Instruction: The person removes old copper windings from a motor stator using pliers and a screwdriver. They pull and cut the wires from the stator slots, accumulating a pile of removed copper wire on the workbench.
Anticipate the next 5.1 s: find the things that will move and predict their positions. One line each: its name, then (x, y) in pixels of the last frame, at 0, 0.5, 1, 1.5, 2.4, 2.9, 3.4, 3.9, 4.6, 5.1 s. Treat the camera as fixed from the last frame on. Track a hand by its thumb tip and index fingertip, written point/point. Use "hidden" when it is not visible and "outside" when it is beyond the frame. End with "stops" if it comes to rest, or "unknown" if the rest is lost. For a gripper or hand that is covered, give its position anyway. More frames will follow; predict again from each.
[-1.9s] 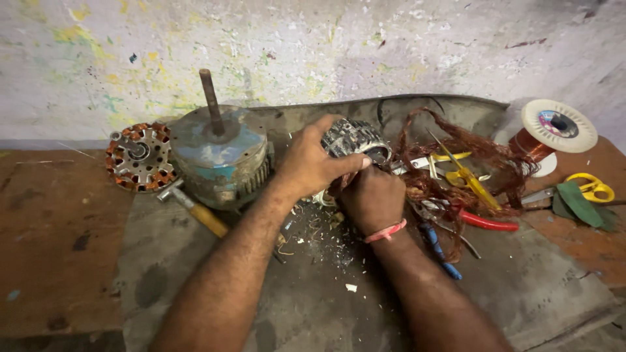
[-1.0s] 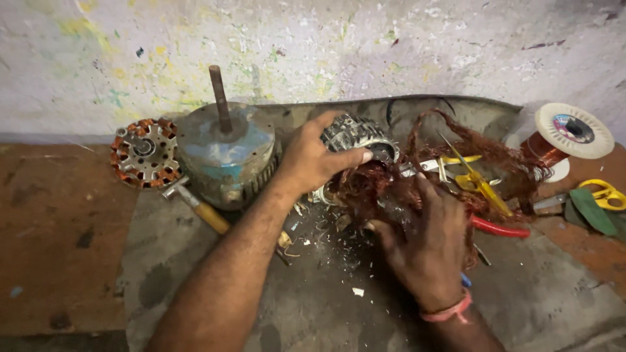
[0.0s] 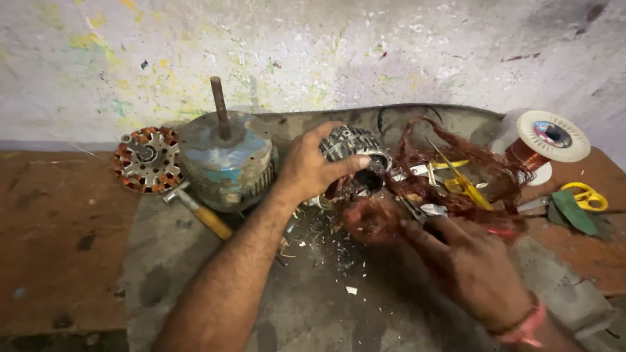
ribbed metal motor stator: (353, 161) (350, 159) (351, 163) (345, 165) (345, 165) (345, 165) (345, 165) (345, 165) (369, 160) (364, 152)
tangled bundle of old copper wire: (440, 191) (481, 185) (455, 179) (454, 159) (459, 160) (471, 161) (446, 143) (443, 162) (444, 157) (444, 157)
left hand: (365, 164)/(337, 124) (360, 147)/(326, 116) (365, 169)/(344, 121) (449, 216)/(470, 174) (462, 198)/(468, 184) (460, 209)/(457, 179) (464, 174)/(465, 144) (356, 203)/(322, 123) (369, 189)/(347, 106) (361, 162)/(346, 126)
right hand: (428, 256)/(410, 225) (568, 199)/(569, 191) (504, 139)/(521, 143) (470, 159)/(484, 152) (487, 121)/(495, 119) (508, 90)/(528, 91) (433, 165)/(431, 145) (442, 171)/(450, 159) (450, 166)/(460, 164) (449, 166)/(462, 170)

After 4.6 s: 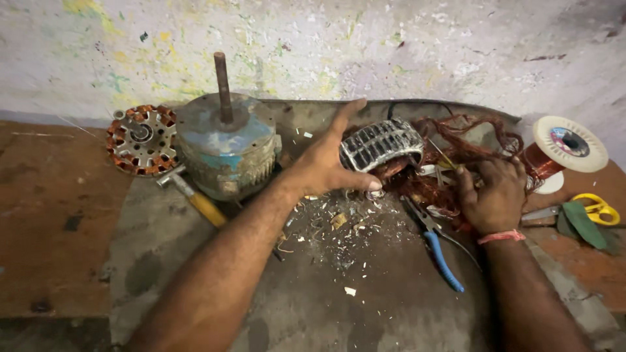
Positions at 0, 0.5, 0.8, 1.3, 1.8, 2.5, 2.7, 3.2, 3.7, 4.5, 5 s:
ribbed metal motor stator: (379, 156) (375, 148) (369, 154) (357, 165) (351, 162) (349, 165) (349, 166) (359, 170) (359, 162) stops
tangled bundle of old copper wire: (460, 161) (460, 161) (460, 161) (460, 161) (460, 161) (465, 178) (475, 175) (460, 197) (464, 182) (469, 168) (462, 166)
yellow-handled screwdriver: (451, 164) (451, 164) (451, 164) (451, 164) (467, 173) (495, 188) (492, 154) (460, 176) (428, 259) (459, 196) (428, 228)
left hand: (377, 187)/(361, 98) (372, 158)/(357, 119) (376, 159)/(357, 118) (364, 168)/(353, 130) (359, 154)/(346, 125) (356, 153)/(343, 125) (356, 156)/(344, 124) (372, 170)/(357, 132) (371, 163)/(355, 117) (360, 157)/(355, 124) (367, 164)/(356, 127)
right hand: (462, 169)/(472, 168) (460, 169)/(474, 174) (461, 170)/(476, 175) (462, 170)/(475, 174) (449, 154)/(447, 151) (475, 160)/(478, 159) (564, 93)/(541, 103) (478, 171)/(481, 166) (416, 239)/(410, 244) (465, 219)/(452, 213) (451, 257)/(442, 224)

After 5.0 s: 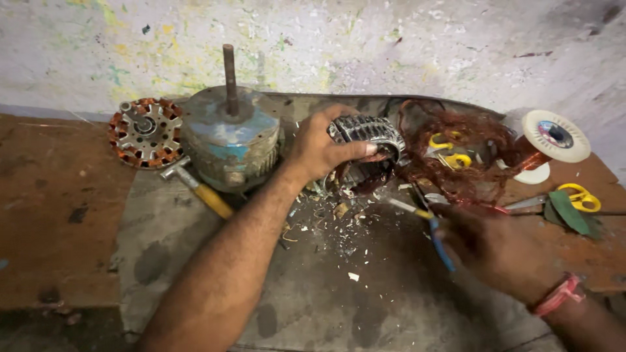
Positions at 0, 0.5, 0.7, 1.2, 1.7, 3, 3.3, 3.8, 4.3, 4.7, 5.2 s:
yellow-handled screwdriver: (425, 214) (404, 204) (403, 205) (406, 199) (390, 210) (389, 221) (382, 205) (415, 208) (467, 220) stops
left hand: (369, 153)/(357, 118) (368, 153)/(357, 121) (371, 154)/(357, 118) (368, 152)/(358, 119) (371, 147)/(354, 117) (362, 138)/(346, 110) (360, 135)/(342, 110) (363, 138)/(350, 112) (371, 147)/(356, 114) stops
right hand: (448, 240)/(439, 210) (438, 230)/(409, 193) (435, 231)/(412, 201) (422, 211)/(406, 200) (413, 244)/(400, 203) (402, 245)/(392, 217) (400, 249)/(387, 211) (419, 242)/(423, 223) (377, 222)/(385, 203) (349, 180)/(355, 169) (368, 211)/(370, 207)

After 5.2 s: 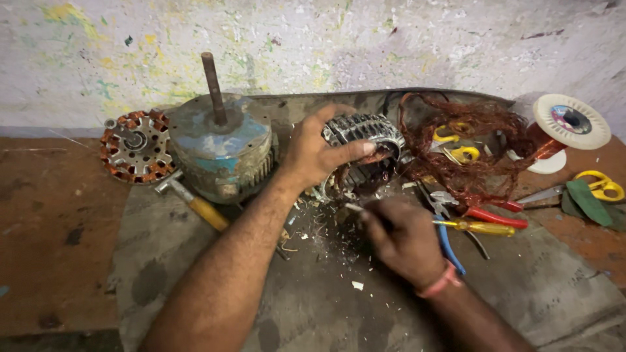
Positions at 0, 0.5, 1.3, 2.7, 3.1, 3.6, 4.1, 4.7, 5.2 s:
ribbed metal motor stator: (362, 153) (366, 156) (378, 151) (372, 150) (370, 154) (363, 166) (348, 168) (358, 167) (358, 169)
yellow-handled screwdriver: (473, 226) (473, 226) (473, 226) (460, 234) (477, 252) (477, 247) (471, 247) (476, 239) (416, 229)
left hand: (369, 152)/(354, 115) (360, 178)/(345, 91) (390, 167)/(355, 107) (402, 151)/(359, 105) (398, 152)/(362, 100) (400, 158)/(385, 112) (365, 115)/(353, 117) (370, 165)/(348, 118) (360, 171)/(342, 124)
right hand: (370, 217)/(372, 213) (459, 204)/(457, 193) (434, 213)/(436, 205) (487, 249)/(494, 231) (478, 253)/(488, 241) (474, 252)/(482, 238) (473, 253)/(481, 240) (469, 249)/(481, 221) (437, 258)/(423, 223)

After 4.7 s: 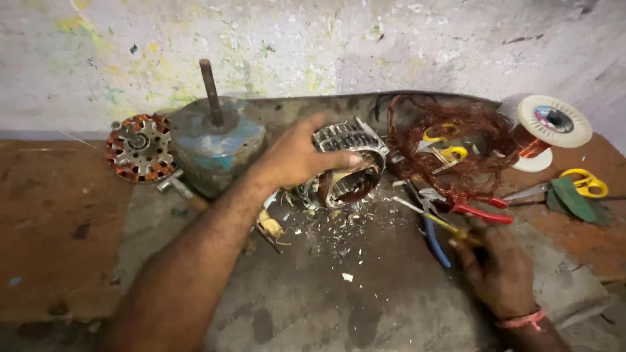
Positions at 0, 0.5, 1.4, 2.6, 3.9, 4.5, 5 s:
yellow-handled screwdriver: (452, 229) (396, 221) (391, 203) (397, 190) (369, 210) (460, 207) (388, 198)
left hand: (356, 162)/(337, 119) (346, 168)/(330, 124) (339, 160)/(333, 132) (343, 164)/(339, 133) (350, 159)/(335, 122) stops
right hand: (455, 243)/(466, 216) (422, 251)/(409, 217) (436, 229)/(409, 207) (429, 204)/(410, 192) (370, 222)/(371, 203) (474, 251)/(477, 224) (396, 229)/(395, 202)

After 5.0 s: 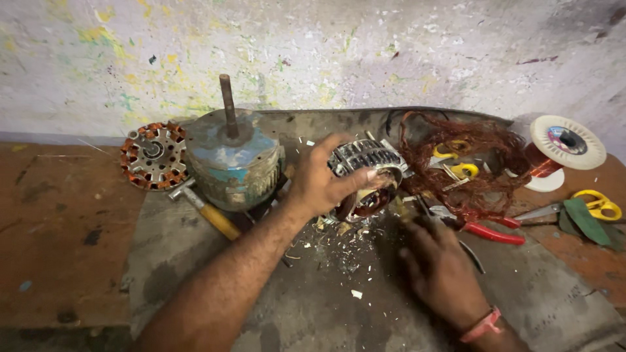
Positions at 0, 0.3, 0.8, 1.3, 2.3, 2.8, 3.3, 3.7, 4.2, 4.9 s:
ribbed metal motor stator: (365, 178) (364, 178) (378, 177) stops
yellow-handled screwdriver: (406, 217) (396, 246) stops
blue-handled long-nose pliers: (435, 222) (440, 237) (465, 259) (470, 308) (397, 213) (393, 215) (405, 223) (404, 230) (402, 233) (407, 236)
left hand: (367, 175)/(353, 142) (367, 176)/(355, 146) (401, 168)/(372, 123) (391, 171)/(366, 130) (391, 173)/(363, 131) (391, 171)/(363, 130) (384, 175)/(371, 143) (386, 177)/(370, 135) (387, 176)/(367, 130) (390, 178)/(373, 134)
right hand: (411, 248)/(411, 221) (438, 266)/(459, 250) (484, 276)/(470, 267) (487, 291)/(469, 282) (431, 243)/(432, 215) (425, 246)/(433, 231) (409, 252)/(412, 236) (406, 252)/(402, 237) (415, 252)/(420, 233) (410, 257)/(408, 239)

